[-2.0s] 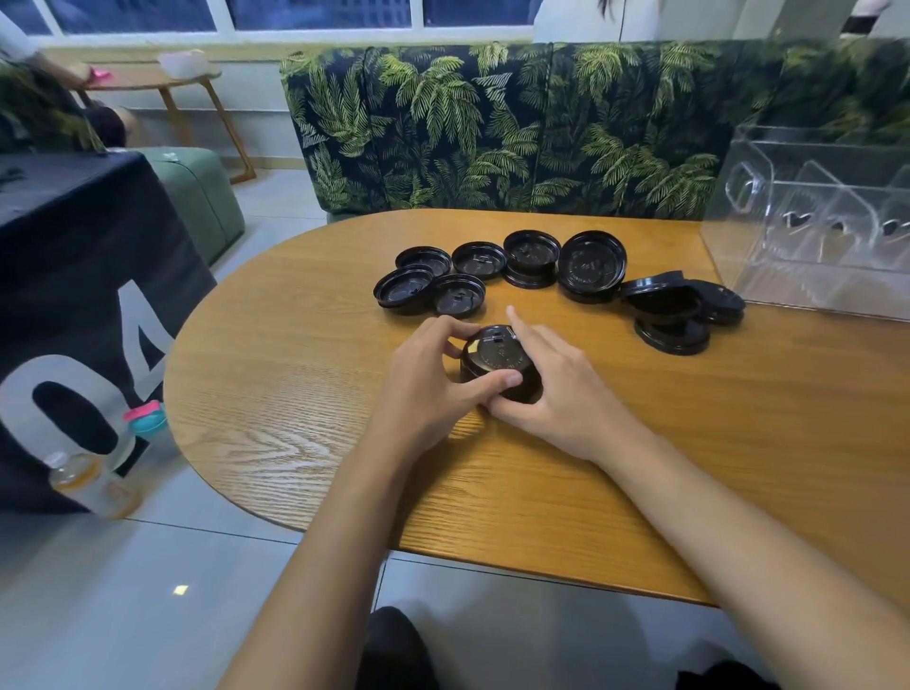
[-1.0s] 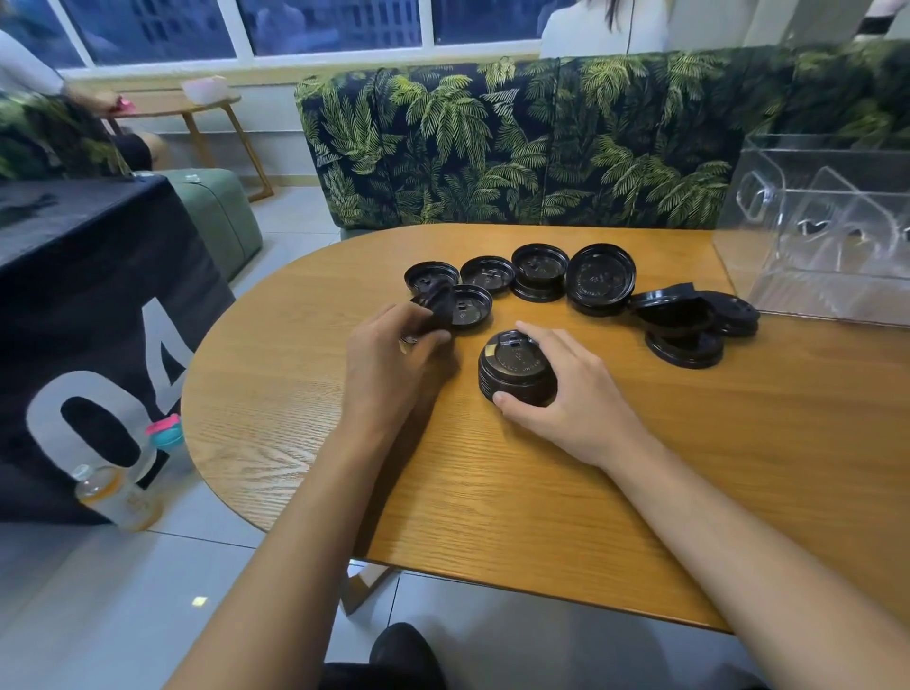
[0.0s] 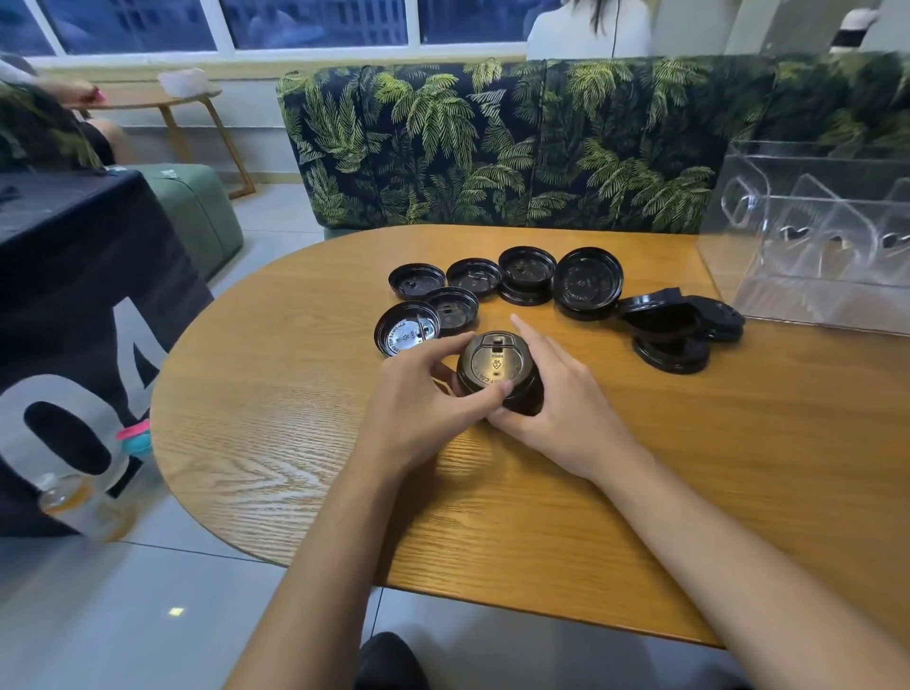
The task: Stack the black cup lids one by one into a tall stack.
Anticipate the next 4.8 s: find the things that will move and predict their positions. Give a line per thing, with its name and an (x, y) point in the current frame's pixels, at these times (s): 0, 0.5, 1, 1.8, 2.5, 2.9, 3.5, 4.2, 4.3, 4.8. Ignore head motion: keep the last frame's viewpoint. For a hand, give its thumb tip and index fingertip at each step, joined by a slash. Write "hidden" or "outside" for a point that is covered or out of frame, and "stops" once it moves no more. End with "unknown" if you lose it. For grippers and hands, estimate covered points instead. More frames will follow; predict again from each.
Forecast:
stack of black cup lids: (506, 390) (501, 384) (499, 381) (502, 381) (503, 390) (505, 389) (505, 385) (514, 369) stops
black cup lid: (407, 329) (407, 329) (408, 327) (432, 320) (493, 347) (500, 350) (501, 360) (517, 348) stops
left hand: (506, 379)/(478, 328) (522, 379)/(485, 340) (417, 362)/(428, 331) (428, 333)/(425, 303) (453, 338)/(462, 318) (461, 343)/(472, 319) (499, 368)/(479, 329) (461, 336)/(453, 309) (459, 340)/(450, 323) (438, 337)/(429, 272)
right hand: (480, 403)/(513, 308) (483, 404)/(508, 316) (477, 401)/(510, 312) (479, 396)/(512, 314) (478, 399)/(508, 302) (478, 399)/(514, 309) (478, 399)/(511, 312) (493, 380)/(532, 302) stops

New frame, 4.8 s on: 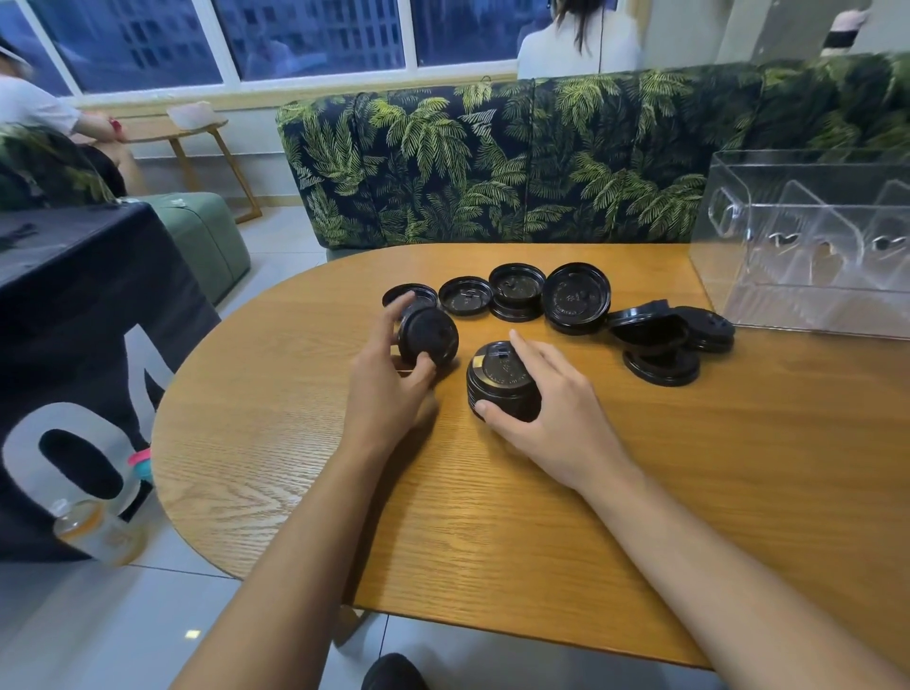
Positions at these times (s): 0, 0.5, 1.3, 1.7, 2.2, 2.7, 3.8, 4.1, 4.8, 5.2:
black cup lid: (428, 334) (431, 332) (497, 360) (494, 364) (500, 360) (502, 360) (506, 358) hidden hidden hidden
black cup lid: (408, 296) (408, 296) (408, 296) (408, 296) (408, 296) (411, 300) (455, 322) (499, 354) stops
left hand: (427, 357)/(415, 295) (447, 345)/(406, 305) (507, 374)/(486, 343) (520, 384)/(473, 364) (452, 344)/(450, 328) (438, 335)/(423, 312) (470, 339)/(450, 311) (521, 372)/(487, 353) (522, 379)/(494, 326) (489, 338)/(491, 330)

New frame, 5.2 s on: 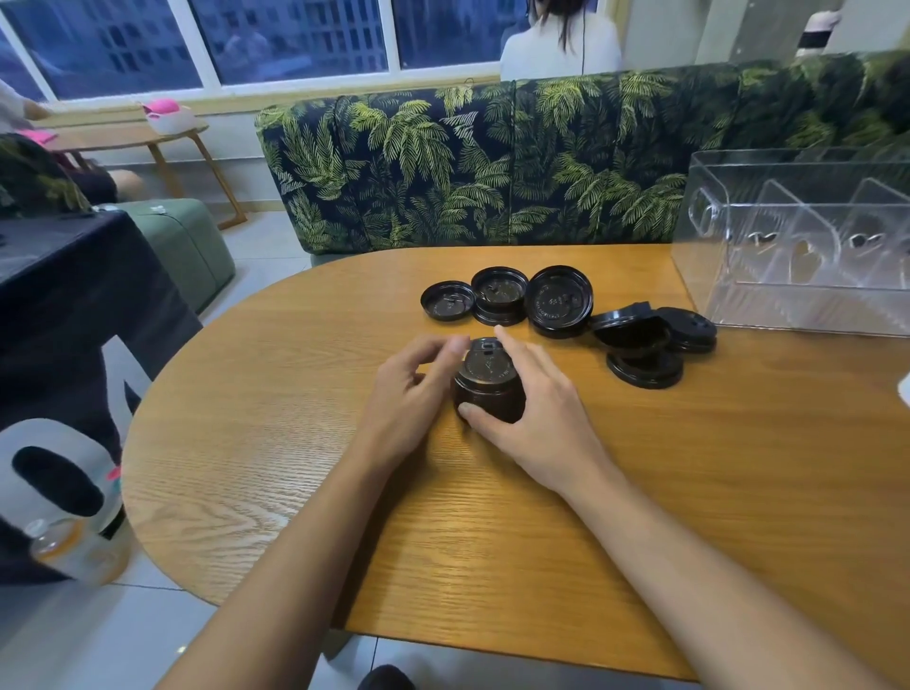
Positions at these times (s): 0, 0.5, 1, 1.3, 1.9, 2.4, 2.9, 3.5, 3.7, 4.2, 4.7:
stack of black cup lids: (488, 386) (509, 372) (510, 371) (510, 373) (508, 372) (511, 382) (514, 384) (511, 381) (508, 379) (570, 387) (603, 388)
black cup lid: (486, 363) (510, 350) (513, 348) (511, 349) (510, 353) hidden hidden hidden hidden hidden hidden
black cup lid: (448, 300) (448, 294) (449, 302) (431, 318) (455, 323) (504, 347) (509, 352) (509, 349) (507, 352) (572, 363) (608, 367)
left hand: (469, 346)/(472, 336) (449, 339)/(445, 304) (474, 344)/(449, 332) (447, 338)/(440, 339) (442, 345)/(430, 294) (510, 372)/(487, 312) (508, 380)/(491, 319) (518, 369)/(495, 321) (521, 375)/(499, 325) (487, 349)/(481, 326) (556, 338)/(556, 306)
right hand: (465, 401)/(502, 322) (490, 387)/(531, 317) (490, 386)/(533, 316) (488, 385)/(532, 316) (483, 388)/(531, 303) (479, 386)/(531, 302) (487, 386)/(526, 308) (489, 386)/(530, 308) (490, 387)/(529, 312) (544, 406)/(573, 328) (576, 412)/(606, 337)

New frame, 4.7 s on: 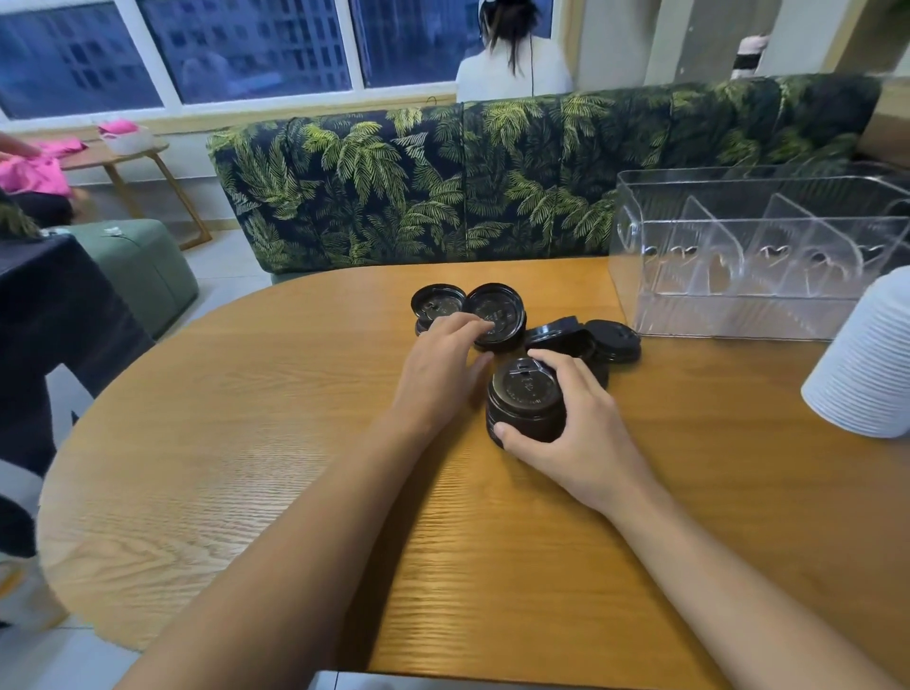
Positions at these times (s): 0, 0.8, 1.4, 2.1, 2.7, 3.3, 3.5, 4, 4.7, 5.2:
black cup lid: (493, 313) (480, 337) (508, 370) (521, 380) (519, 381) (522, 381) (522, 381) hidden hidden hidden
black cup lid: hidden hidden (480, 334) (480, 334) (478, 334) (461, 332) (458, 332) (518, 374) stops
left hand: (490, 354)/(489, 322) (478, 370)/(468, 359) (476, 356)/(475, 330) (536, 397)/(504, 362) (470, 380)/(487, 348) (457, 352)/(446, 313) (434, 335)/(427, 302) (512, 371)/(490, 358) (531, 396)/(517, 340) (552, 397)/(511, 350)
right hand: (500, 427)/(527, 353) (498, 427)/(526, 352) (497, 421)/(528, 330) (504, 422)/(531, 338) (498, 421)/(530, 340) (497, 419)/(533, 338) (500, 412)/(535, 335) (502, 415)/(527, 339) (503, 414)/(533, 336) (504, 418)/(535, 338)

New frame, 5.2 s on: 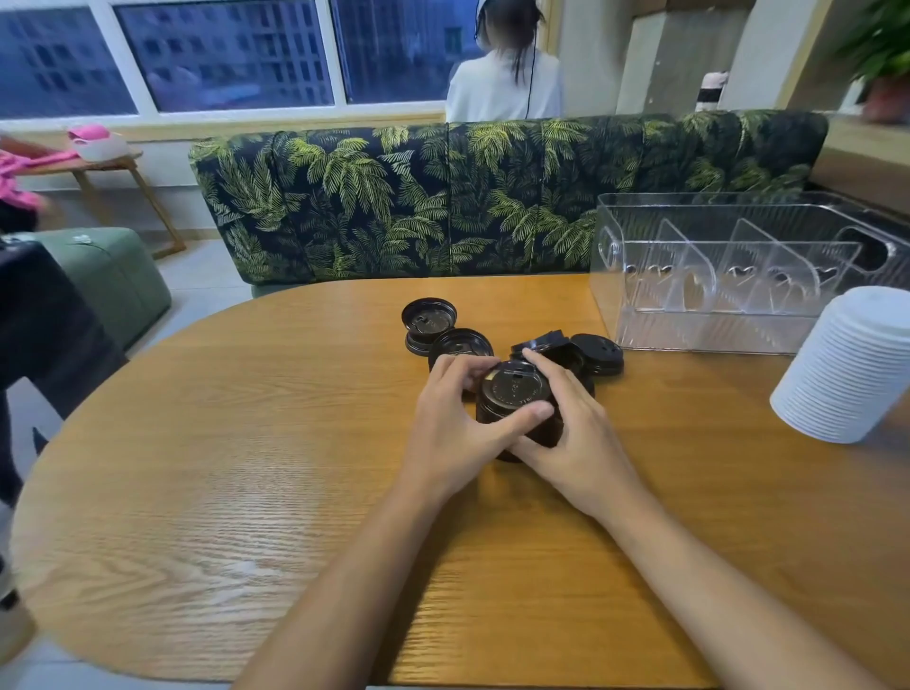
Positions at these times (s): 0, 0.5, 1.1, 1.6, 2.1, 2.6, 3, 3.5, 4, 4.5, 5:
black cup lid: (461, 350) (461, 350) (454, 364) (459, 348) (513, 383) (515, 384) (516, 387) (520, 386) (523, 385) hidden hidden
black cup lid: hidden hidden hidden hidden (451, 358) (451, 358) (451, 358) (449, 364) (459, 372) (493, 368) (512, 383)
left hand: (545, 408)/(504, 362) (527, 399)/(501, 371) (456, 398)/(467, 377) (438, 348)/(426, 317) (503, 381)/(493, 360) (533, 409)/(505, 351) (536, 411)/(504, 359) (453, 396)/(463, 366) (475, 381)/(463, 381) (459, 353)/(456, 328) (520, 397)/(507, 349)

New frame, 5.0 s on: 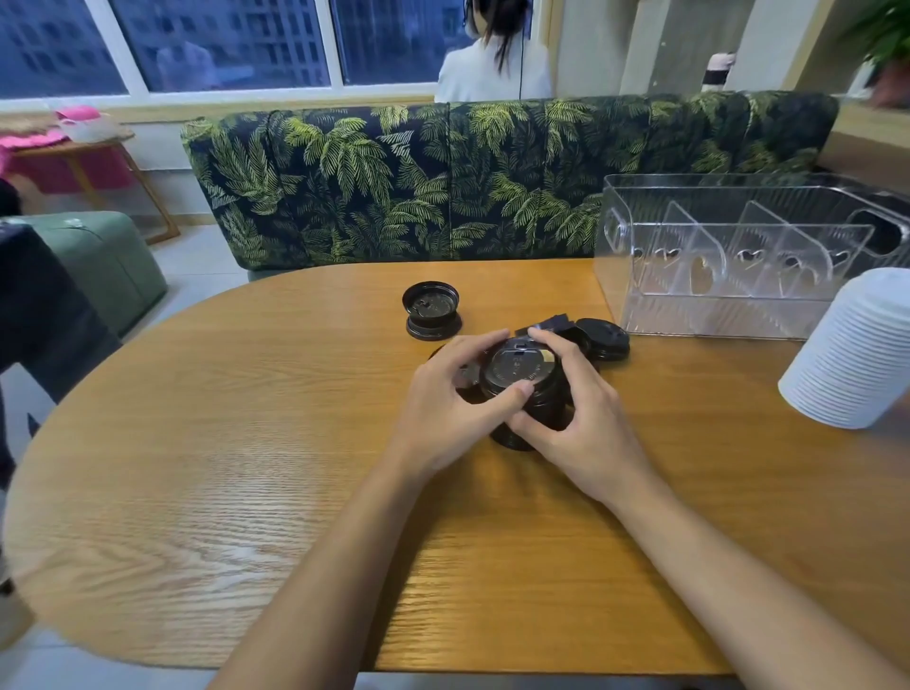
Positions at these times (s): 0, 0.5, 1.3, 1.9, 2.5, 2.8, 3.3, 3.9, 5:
black cup lid: hidden hidden (455, 358) (461, 335) (520, 362) (524, 363) (524, 365) (534, 365) hidden
black cup lid: hidden hidden hidden (459, 368) (459, 368) (459, 368) (459, 368) (464, 369) (524, 335)
left hand: (527, 380)/(513, 331) (543, 388)/(516, 333) (462, 388)/(478, 364) (452, 340)/(446, 316) (498, 347)/(499, 324) (521, 376)/(509, 330) (548, 383)/(506, 356) (481, 399)/(481, 376) (492, 359)/(491, 325)
right hand: (507, 406)/(530, 331) (506, 409)/(528, 336) (502, 411)/(533, 337) (505, 402)/(537, 330) (505, 406)/(532, 327) (506, 402)/(543, 321) (510, 405)/(537, 330) (507, 403)/(540, 334) (507, 402)/(542, 315)

